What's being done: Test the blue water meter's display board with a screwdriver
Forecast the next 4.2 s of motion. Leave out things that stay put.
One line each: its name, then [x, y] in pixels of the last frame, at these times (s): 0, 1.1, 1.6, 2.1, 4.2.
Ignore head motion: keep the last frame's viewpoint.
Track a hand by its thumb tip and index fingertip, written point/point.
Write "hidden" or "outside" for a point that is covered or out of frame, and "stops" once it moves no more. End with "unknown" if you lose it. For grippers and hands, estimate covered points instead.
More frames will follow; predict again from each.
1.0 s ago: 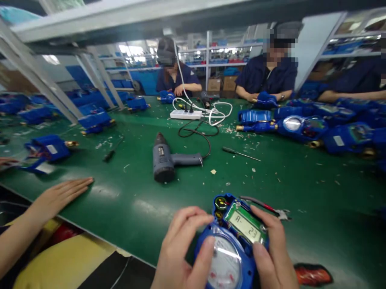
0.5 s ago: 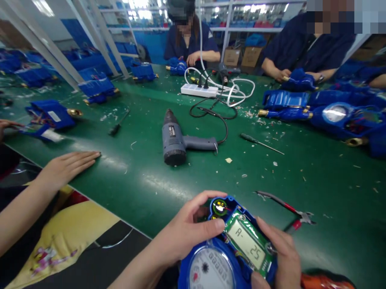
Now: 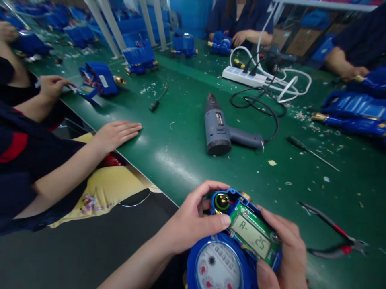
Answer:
blue water meter: [229, 249] [153, 154] [158, 154] [157, 154] [344, 243]
LCD display board in blue holder: [253, 234] [172, 148] [169, 148] [170, 149] [378, 221]
left hand: [235, 220]/[229, 192] [167, 127]/[179, 128] [150, 162]/[159, 144] [163, 169]/[162, 146] [299, 221]/[280, 175]
right hand: [259, 253]/[262, 208] [162, 158]/[173, 129] [163, 159]/[175, 128] [161, 161]/[174, 126] [377, 237]/outside

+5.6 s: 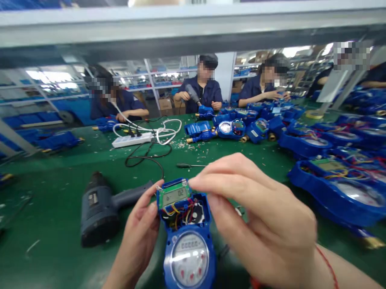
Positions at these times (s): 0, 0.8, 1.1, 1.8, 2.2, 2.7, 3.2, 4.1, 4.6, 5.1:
LCD display board in blue holder: [175, 195] [176, 200] [175, 199] [168, 196] [168, 196] [168, 204] [169, 204] [162, 207] [148, 218] [141, 225]
left hand: [158, 198]/[161, 182] [160, 206]/[164, 185] [160, 207]/[161, 188] [155, 206]/[148, 211] [157, 208]/[151, 195] [169, 222]/[158, 189] [174, 222]/[158, 194] [163, 236]/[156, 183] [149, 238]/[143, 206] [133, 247]/[137, 202]

